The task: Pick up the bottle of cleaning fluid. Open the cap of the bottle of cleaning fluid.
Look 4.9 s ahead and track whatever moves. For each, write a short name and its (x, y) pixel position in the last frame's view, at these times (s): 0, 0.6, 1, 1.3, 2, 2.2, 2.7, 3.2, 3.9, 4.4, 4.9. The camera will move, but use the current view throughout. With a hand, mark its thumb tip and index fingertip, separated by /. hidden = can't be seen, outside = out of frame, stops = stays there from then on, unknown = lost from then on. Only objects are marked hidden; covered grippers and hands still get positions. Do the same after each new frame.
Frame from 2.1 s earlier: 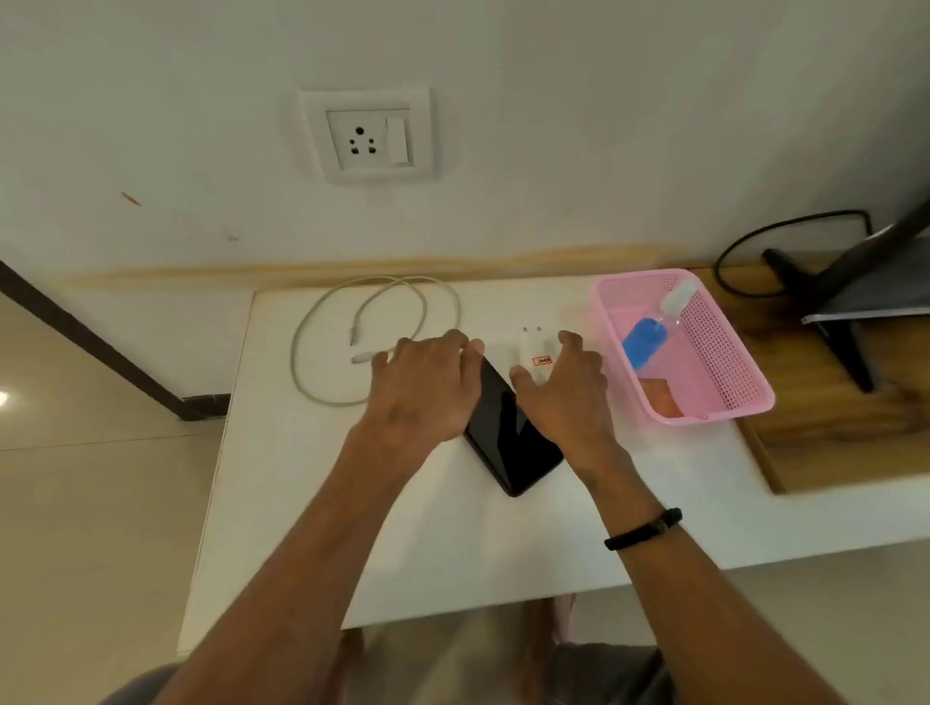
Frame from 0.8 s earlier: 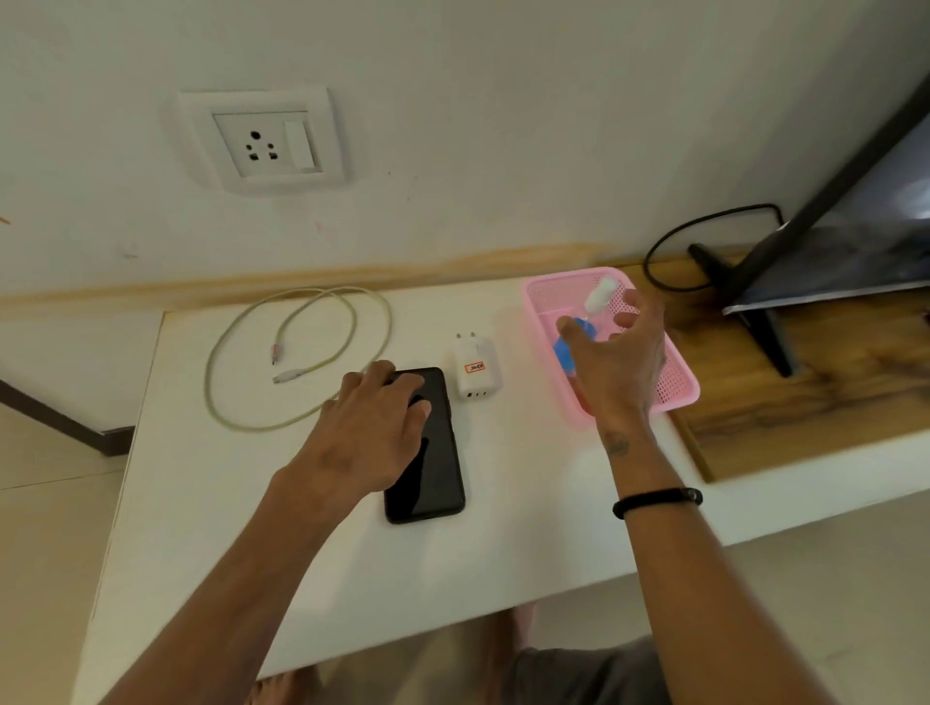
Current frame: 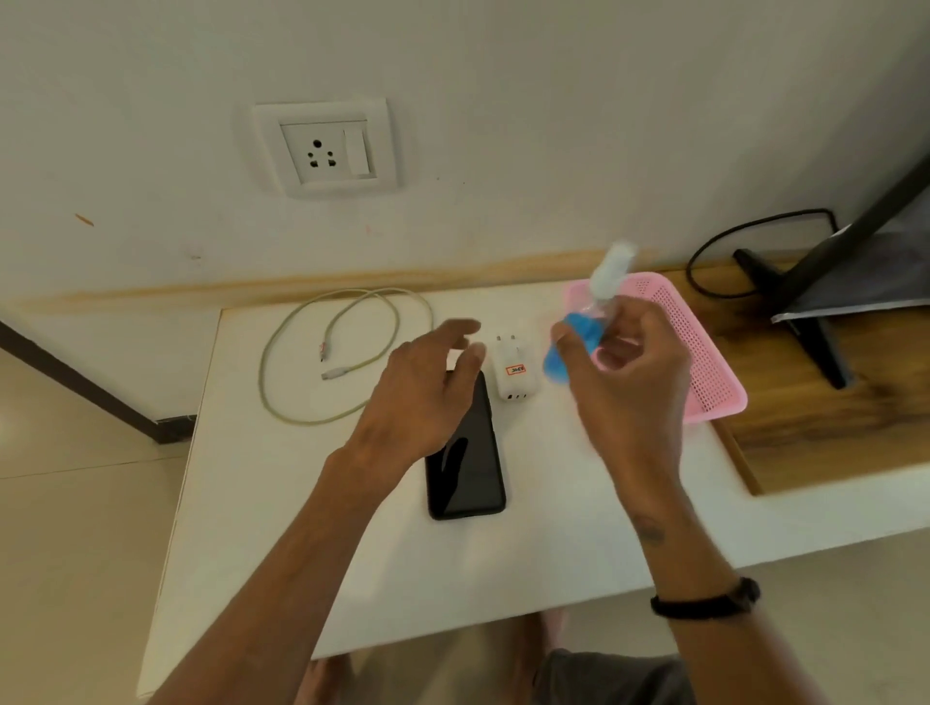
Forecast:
black smartphone: (465, 448) (465, 448) (465, 448) (465, 448) (465, 448) (465, 448) (465, 448) (458, 449) (455, 474) stops
spray bottle of blue fluid: (584, 327) (494, 424) (489, 420) (492, 418) (523, 431) (522, 427) (528, 438) (551, 462) (569, 470) (570, 491) hidden
small clear bottle cap: (619, 259) (491, 316) (477, 320) (481, 321) (387, 356) hidden hidden hidden hidden hidden hidden
left hand: (477, 341)/(480, 320) (484, 306)/(509, 304) (471, 301)/(492, 303) (475, 302)/(476, 296) (386, 312)/(420, 319) (427, 299)/(448, 340) (412, 370)/(425, 354) (408, 392)/(424, 380) (431, 455)/(439, 421) (471, 550)/(414, 459) (444, 537)/(392, 465)
right hand: (561, 318)/(600, 301) (490, 333)/(463, 389) (474, 325)/(459, 376) (473, 332)/(471, 378) (533, 308)/(498, 393) (527, 314)/(493, 391) (525, 334)/(489, 385) (509, 362)/(513, 422) (523, 378)/(535, 431) (514, 389)/(531, 436) (514, 390)/(540, 436)

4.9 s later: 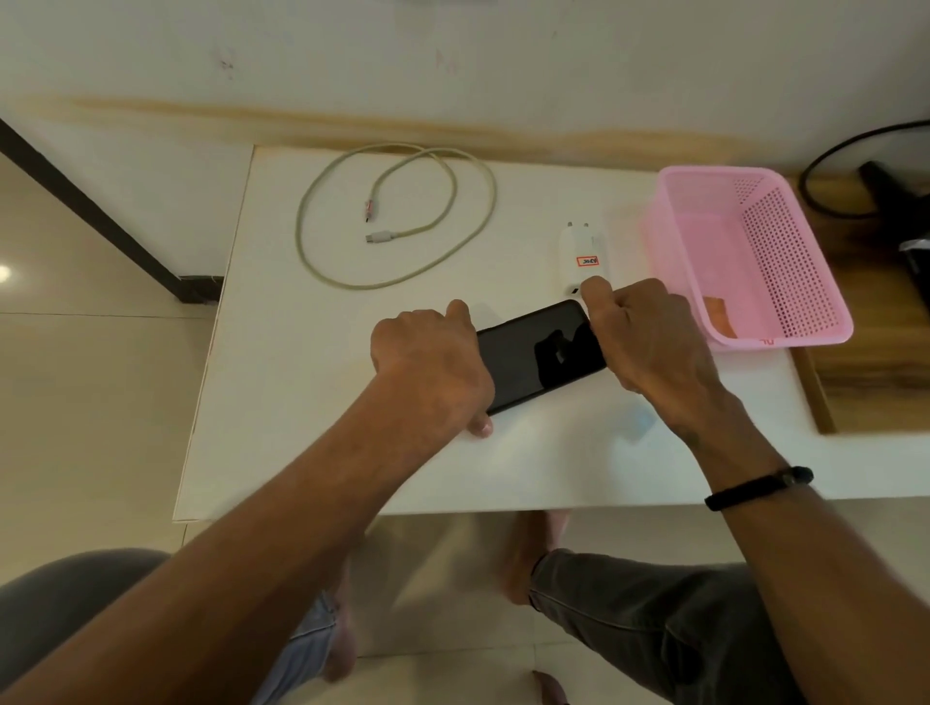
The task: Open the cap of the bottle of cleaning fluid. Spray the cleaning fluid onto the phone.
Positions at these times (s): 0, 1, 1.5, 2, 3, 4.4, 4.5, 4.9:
spray bottle of blue fluid: hidden hidden hidden hidden (582, 293) (549, 239) stops
small clear bottle cap: hidden (397, 210) (409, 173) (421, 134) (544, 184) (543, 146) stops
left hand: (488, 424)/(441, 342) (392, 192)/(418, 166) (403, 169)/(412, 123) (452, 137)/(442, 123) (552, 176)/(535, 172) (543, 113)/(531, 117) (542, 117)/(535, 117) (530, 119)/(538, 110)
right hand: (592, 278)/(612, 334) (574, 293)/(594, 354) (557, 283)/(582, 341) (673, 255)/(673, 313) (594, 215)/(568, 221) (511, 233)/(551, 199) stops

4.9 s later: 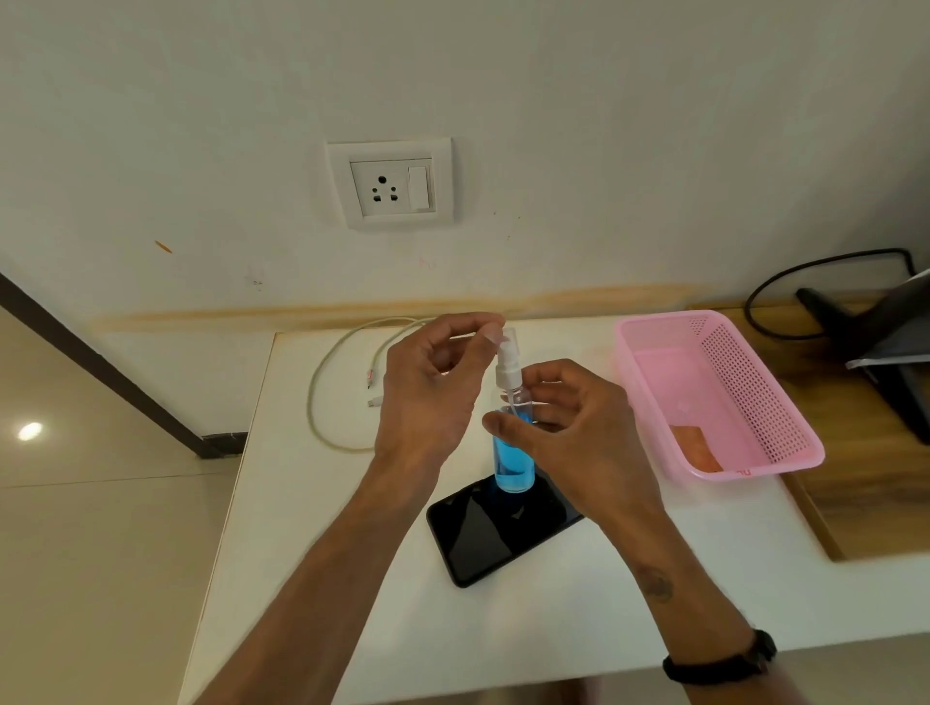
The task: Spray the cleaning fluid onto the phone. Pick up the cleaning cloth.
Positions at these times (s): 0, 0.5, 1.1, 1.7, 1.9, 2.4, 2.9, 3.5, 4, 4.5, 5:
spray bottle of blue fluid: (513, 424) (515, 426) (522, 427) (618, 411) (616, 402) stops
small clear bottle cap: (506, 337) (508, 344) (507, 350) (642, 377) (640, 367) stops
orange cleaning cloth: (695, 448) (695, 448) (695, 448) hidden hidden hidden (687, 440) (638, 428) (550, 457) (597, 470) (568, 470)
left hand: (487, 324)/(494, 315) (489, 330)/(496, 318) (512, 352)/(502, 330) (528, 397)/(530, 378) (523, 424)/(525, 380) (522, 408)/(543, 351) (511, 387)/(510, 355) (577, 414)/(579, 390) (541, 440)/(532, 422) (520, 534)/(469, 441) (467, 574)/(465, 475)
right hand: (484, 409)/(519, 379) (486, 411)/(520, 379) (481, 418)/(533, 315) (602, 406)/(632, 372) (600, 400)/(630, 363) (686, 401)/(697, 357) (690, 440)/(707, 420) (640, 415)/(646, 404) (556, 437)/(548, 430) (592, 454)/(602, 457) (570, 456)/(572, 456)

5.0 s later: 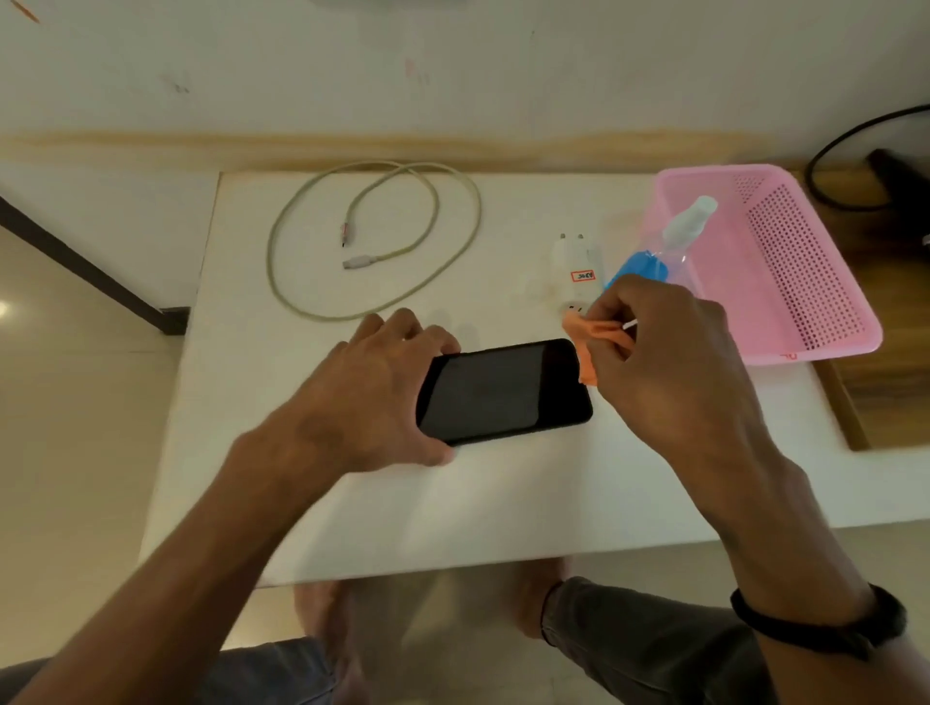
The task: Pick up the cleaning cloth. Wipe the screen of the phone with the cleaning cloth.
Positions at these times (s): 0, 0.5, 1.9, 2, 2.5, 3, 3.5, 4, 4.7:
black smartphone: (500, 392) (481, 385) (500, 385) (499, 384) (495, 383) (495, 384) (488, 386) (493, 377) (503, 385)
orange cleaning cloth: (591, 343) (531, 339) (544, 415) (557, 410) (551, 378) (544, 375) (477, 364) (438, 406) (564, 388)
left hand: (460, 455)/(461, 349) (431, 444)/(449, 338) (460, 438)/(450, 335) (460, 438)/(450, 335) (462, 437)/(465, 329) (462, 440)/(465, 334) (461, 438)/(464, 332) (461, 441)/(468, 331) (462, 439)/(472, 329)
right hand: (592, 329)/(596, 328) (522, 358)/(545, 363) (543, 414)/(527, 403) (555, 401)/(543, 392) (555, 352)/(549, 345) (552, 348)/(544, 347) (489, 338)/(490, 341) (454, 409)/(453, 414) (558, 363)/(554, 352)

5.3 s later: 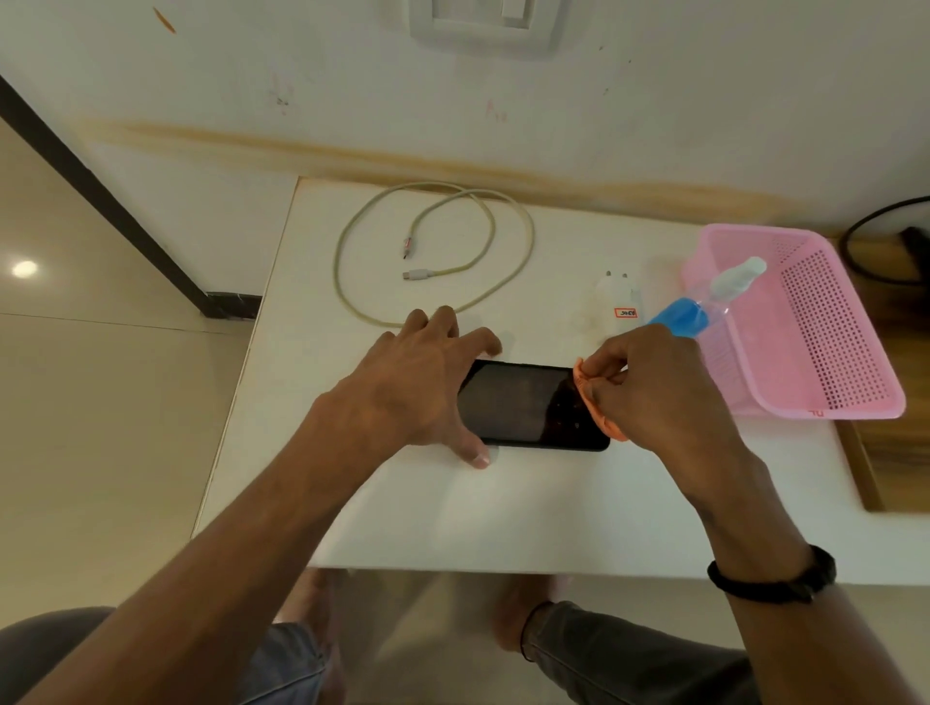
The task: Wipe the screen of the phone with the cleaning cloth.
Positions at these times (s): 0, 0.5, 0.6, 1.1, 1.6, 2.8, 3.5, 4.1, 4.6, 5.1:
black smartphone: (532, 406) (513, 402) (509, 402) (516, 403) (529, 402) (513, 401) (515, 403) (514, 412) stops
orange cleaning cloth: (594, 401) (572, 397) (542, 391) (446, 371) (429, 406) (574, 428) (582, 377) (589, 395) (590, 403) (595, 475)
left hand: (491, 458)/(498, 346) (439, 451)/(443, 362) (439, 452)/(445, 362) (443, 450)/(437, 350) (443, 447)/(437, 350) (443, 446)/(437, 349) (445, 448)/(437, 350) (439, 453)/(439, 357) (468, 456)/(462, 359) (470, 457)/(460, 364)
right hand: (590, 374)/(589, 366) (572, 370)/(567, 370) (552, 368)/(542, 376) (454, 374)/(445, 379) (425, 416)/(429, 401) (576, 435)/(564, 428) (588, 372)/(571, 356) (588, 435)/(570, 374) (584, 396)/(588, 390) (587, 467)/(588, 451)

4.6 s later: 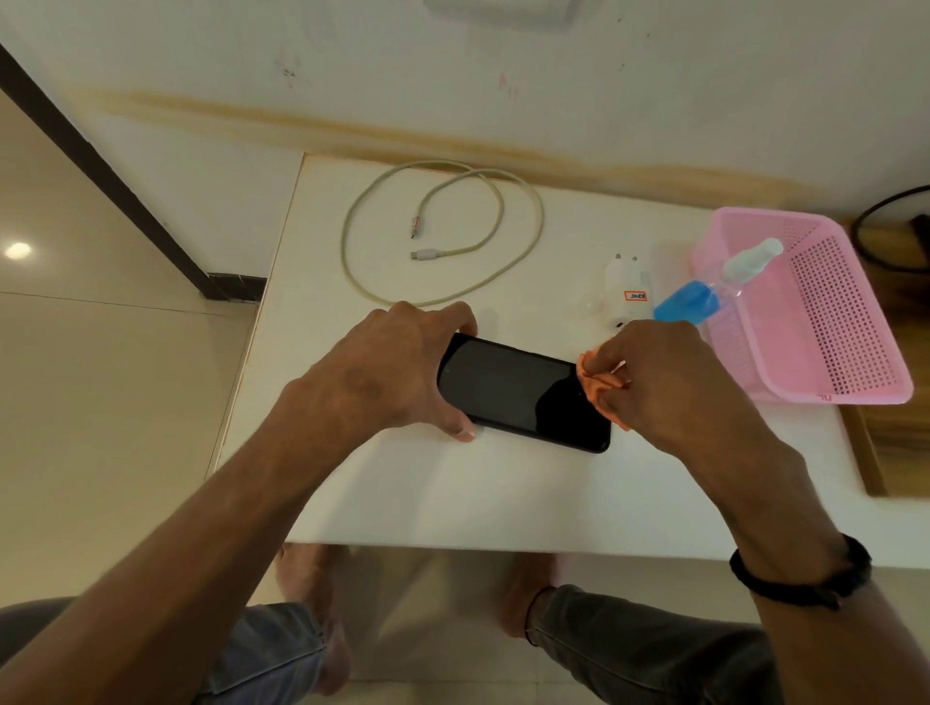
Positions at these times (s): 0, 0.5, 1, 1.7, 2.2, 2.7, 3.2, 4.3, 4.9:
black smartphone: (523, 392) (527, 397) (528, 396) (508, 386) (525, 396) (521, 398) (508, 417) (526, 395) (522, 397)
orange cleaning cloth: (599, 385) (604, 456) (601, 385) (517, 432) (608, 402) (530, 378) (466, 376) (551, 418) (525, 351)
left hand: (478, 435)/(471, 339) (479, 436)/(470, 344) (479, 440)/(467, 348) (477, 443)/(467, 356) (453, 438)/(452, 337) (456, 431)/(449, 338) (454, 432)/(455, 337) (452, 436)/(464, 347) (451, 440)/(455, 346)
right hand: (594, 378)/(597, 372) (595, 448)/(596, 432) (602, 373)/(599, 362) (517, 428)/(491, 414) (606, 387)/(604, 373) (527, 359)/(523, 354) (461, 353)/(443, 354) (549, 422)/(550, 405) (532, 363)/(511, 363)

